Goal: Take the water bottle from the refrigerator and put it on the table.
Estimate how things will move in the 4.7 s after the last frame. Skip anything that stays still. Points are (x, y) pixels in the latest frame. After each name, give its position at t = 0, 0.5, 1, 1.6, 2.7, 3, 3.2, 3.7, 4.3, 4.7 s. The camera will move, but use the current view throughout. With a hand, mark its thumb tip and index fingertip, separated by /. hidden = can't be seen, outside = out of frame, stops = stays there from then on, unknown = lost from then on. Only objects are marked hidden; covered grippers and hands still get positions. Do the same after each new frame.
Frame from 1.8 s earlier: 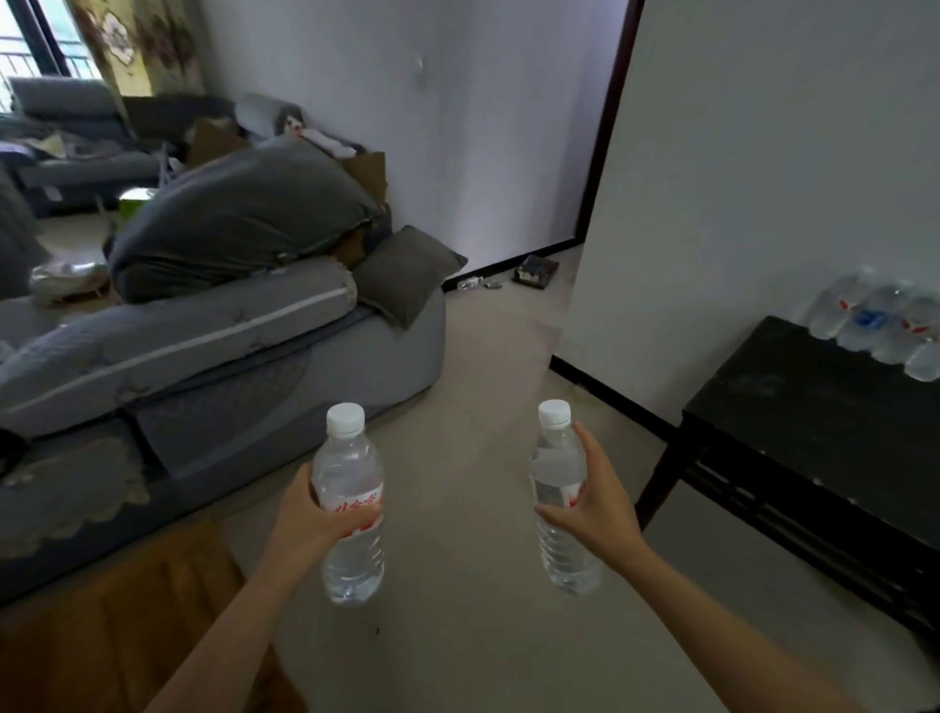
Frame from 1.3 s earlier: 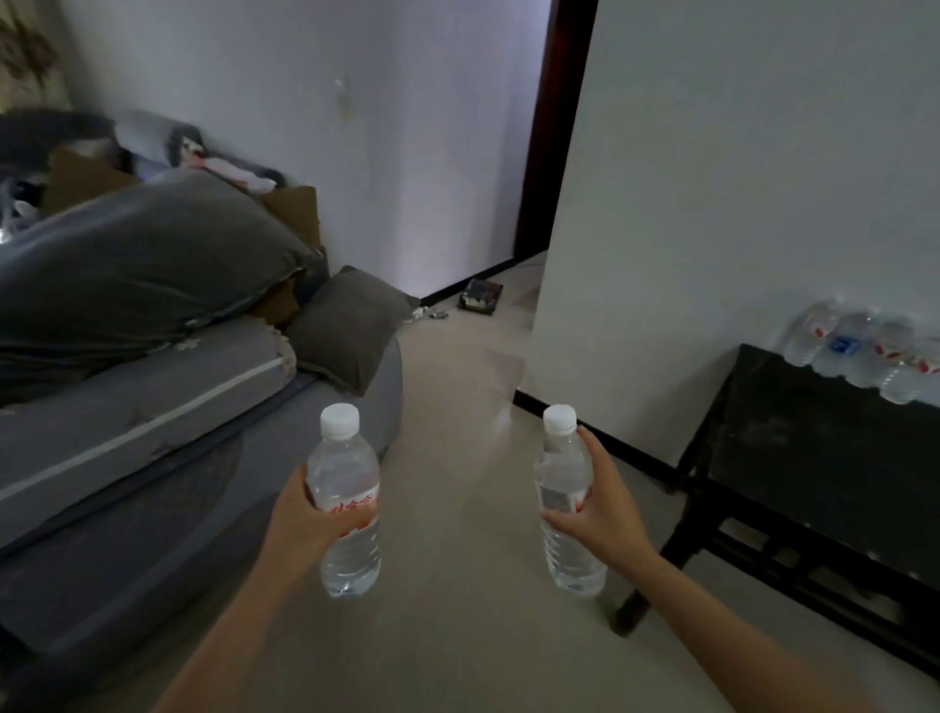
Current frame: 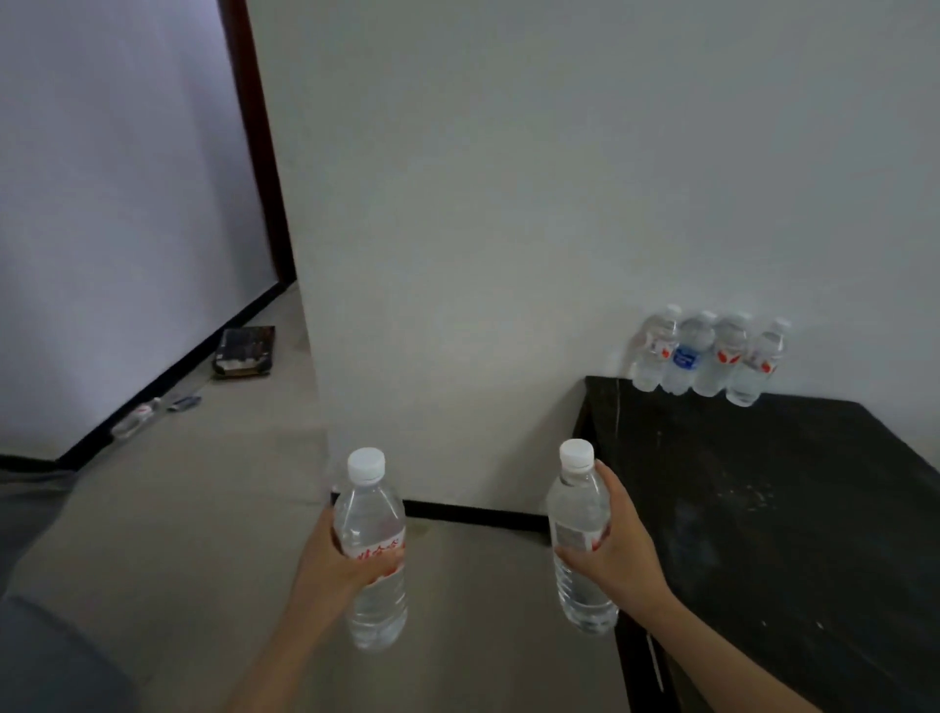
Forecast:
clear water bottle with red and white label: (372, 551) (443, 410) (533, 390) (641, 373) (666, 367) (666, 367) (663, 371) (665, 370) (665, 370) hidden
clear water bottle with red and white label: (582, 538) (597, 442) (677, 443) (727, 416) (706, 365) (705, 368) (702, 368) (702, 368) (702, 368) hidden
left hand: (410, 561)/(378, 523) (465, 408)/(443, 394) (555, 391)/(535, 373) (662, 373)/(643, 356) (689, 365)/(665, 357) (687, 373)/(662, 358) (672, 381)/(652, 362) (659, 360)/(659, 354) (688, 381)/(701, 380) (701, 444)/(726, 452)
right hand: (550, 547)/(590, 461) (569, 436)/(612, 379) (649, 433)/(703, 386) (709, 395)/(764, 377) (690, 351)/(720, 334) (689, 357)/(728, 340) (695, 366)/(739, 353) (721, 403)/(756, 394) (705, 451)/(758, 459) (614, 516)/(667, 554)

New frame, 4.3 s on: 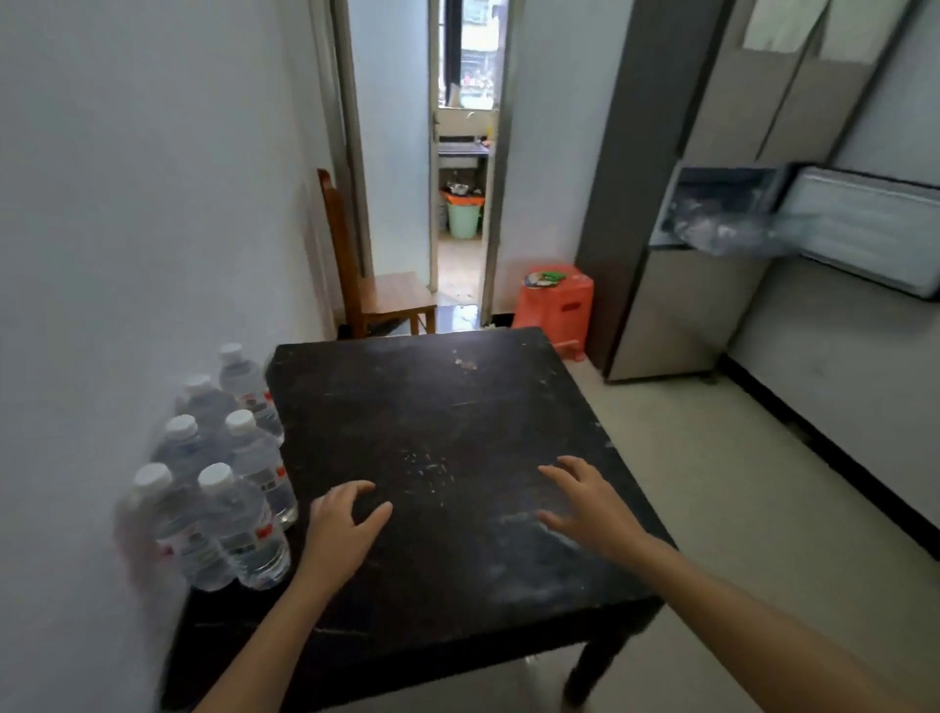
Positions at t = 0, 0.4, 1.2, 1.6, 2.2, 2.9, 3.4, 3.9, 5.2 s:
left hand: (385, 499)/(373, 480) (588, 514)/(579, 489) outside outside outside outside outside outside (807, 231)/(798, 229)
right hand: (534, 510)/(537, 459) (796, 655)/(816, 589) outside outside outside outside outside outside (875, 225)/(871, 210)

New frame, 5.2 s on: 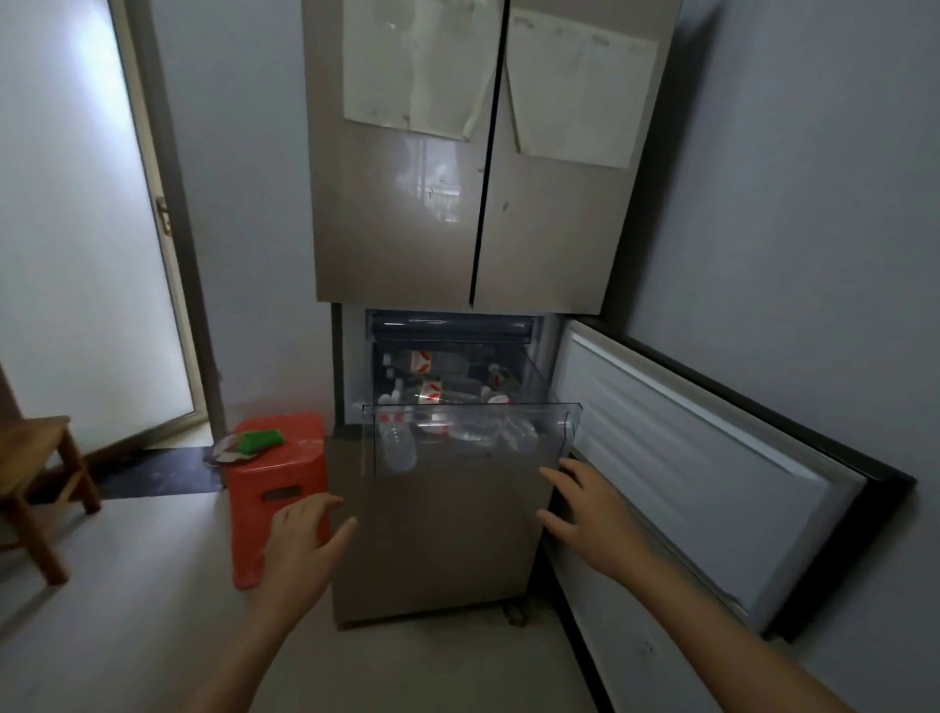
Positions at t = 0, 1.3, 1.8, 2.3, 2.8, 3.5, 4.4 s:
clear water bottle with red label and barcode: hidden (451, 392) (442, 404) (433, 420) (468, 383) (472, 381) (476, 384)
left hand: (352, 520)/(346, 508) (401, 396)/(395, 402) (400, 398)/(391, 407) (397, 396)/(386, 406) (408, 386)/(402, 396) (419, 406)/(397, 400) (422, 406)/(403, 397)
right hand: (536, 506)/(540, 460) (464, 397)/(459, 380) (439, 405)/(434, 387) (434, 430)/(423, 403) (457, 383)/(468, 360) (466, 387)/(474, 360) (472, 391)/(474, 361)

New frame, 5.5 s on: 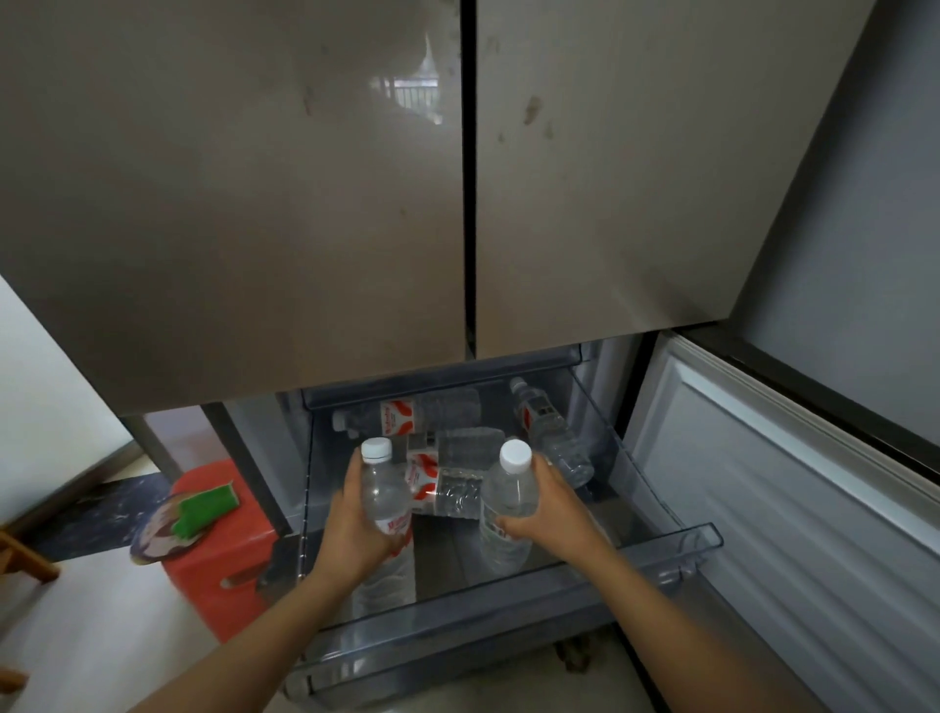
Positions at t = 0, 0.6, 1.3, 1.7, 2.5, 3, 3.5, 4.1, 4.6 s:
clear water bottle with red label and barcode: (508, 509) (505, 508) (283, 449) (229, 677) outside hidden hidden hidden hidden
clear water bottle with red and white label: (385, 515) (317, 516) outside outside hidden hidden hidden hidden hidden
left hand: (409, 533)/(377, 443) (358, 516)/(273, 428) (34, 574)/outside outside unknown
right hand: (492, 520)/(512, 452) (486, 521)/(500, 455) (288, 448)/(296, 339) (215, 687)/(171, 572) unknown

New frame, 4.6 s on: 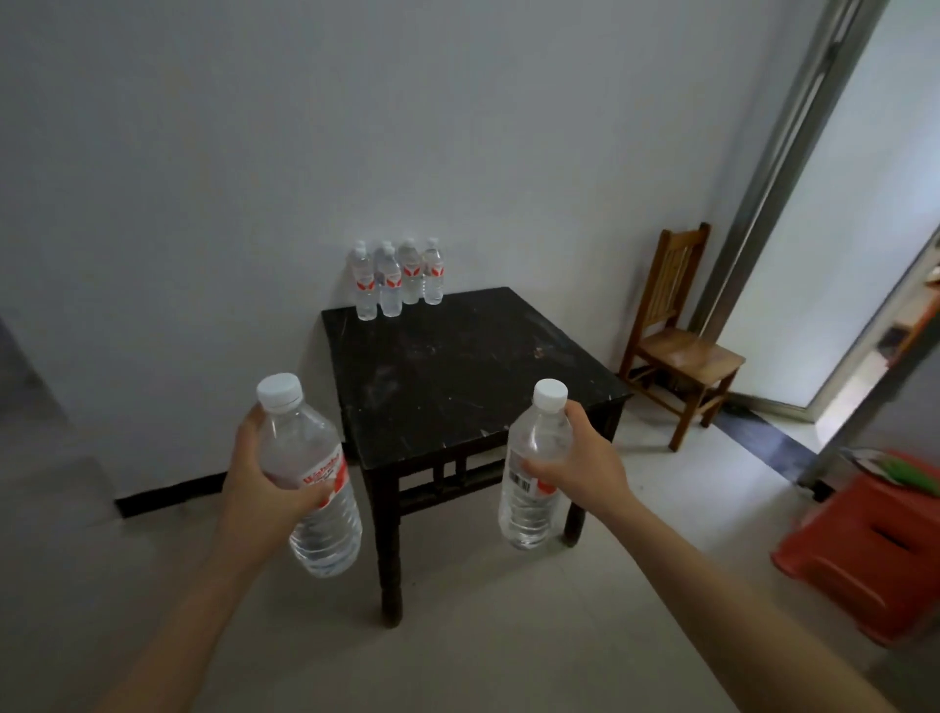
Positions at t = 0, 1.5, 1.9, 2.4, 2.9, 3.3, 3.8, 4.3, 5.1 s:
clear water bottle with red label and barcode: (535, 468) (351, 334) (322, 338) (378, 318) (418, 309) (437, 292) (448, 287) (445, 289) (434, 273)
clear water bottle with red and white label: (310, 476) (245, 301) (245, 300) (315, 288) (382, 289) (420, 278) (426, 280) (413, 286) (415, 282)
left hand: (336, 485)/(279, 395) (248, 296)/(238, 254) (245, 295)/(243, 258) (325, 284)/(317, 256) (389, 281)/(388, 263) (415, 276)/(416, 262) (424, 278)/(422, 261) (424, 265)/(422, 265) (422, 263)/(428, 259)
right hand: (511, 456)/(547, 398) (342, 326)/(380, 302) (317, 327)/(354, 311) (373, 308)/(403, 299) (412, 301)/(437, 293) (431, 285)/(455, 278) (441, 282)/(465, 277) (438, 285)/(461, 277) (426, 271)/(445, 261)

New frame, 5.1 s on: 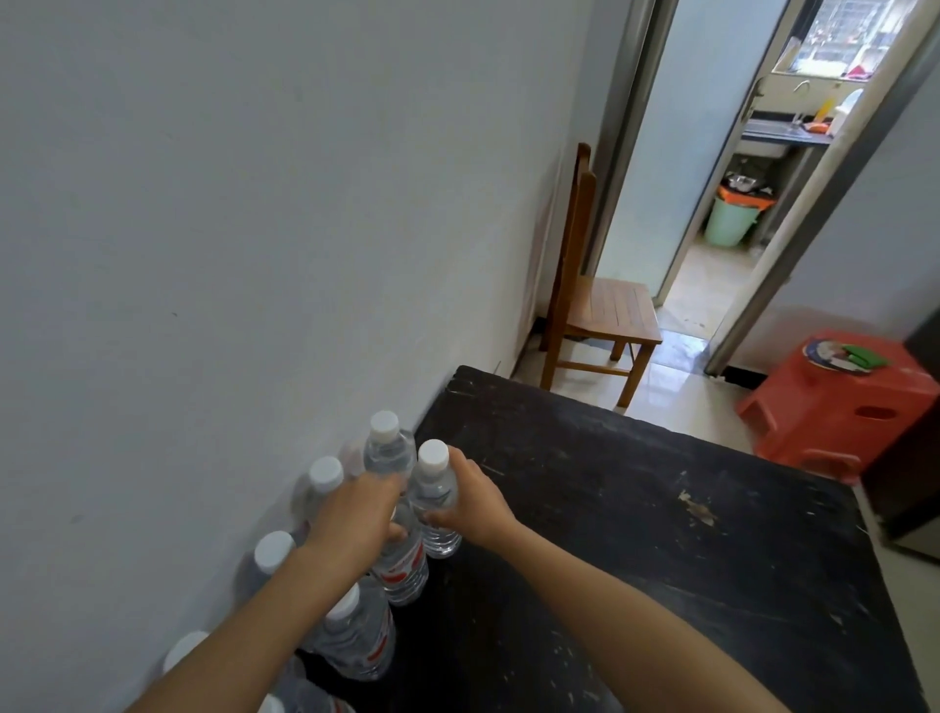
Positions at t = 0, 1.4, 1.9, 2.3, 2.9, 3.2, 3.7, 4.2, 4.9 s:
clear water bottle with red label and barcode: (435, 500) (438, 520) (438, 520) hidden hidden hidden hidden hidden hidden
left hand: (406, 510)/(402, 480) outside/(672, 702) outside unknown
right hand: (417, 513)/(432, 447) outside unknown

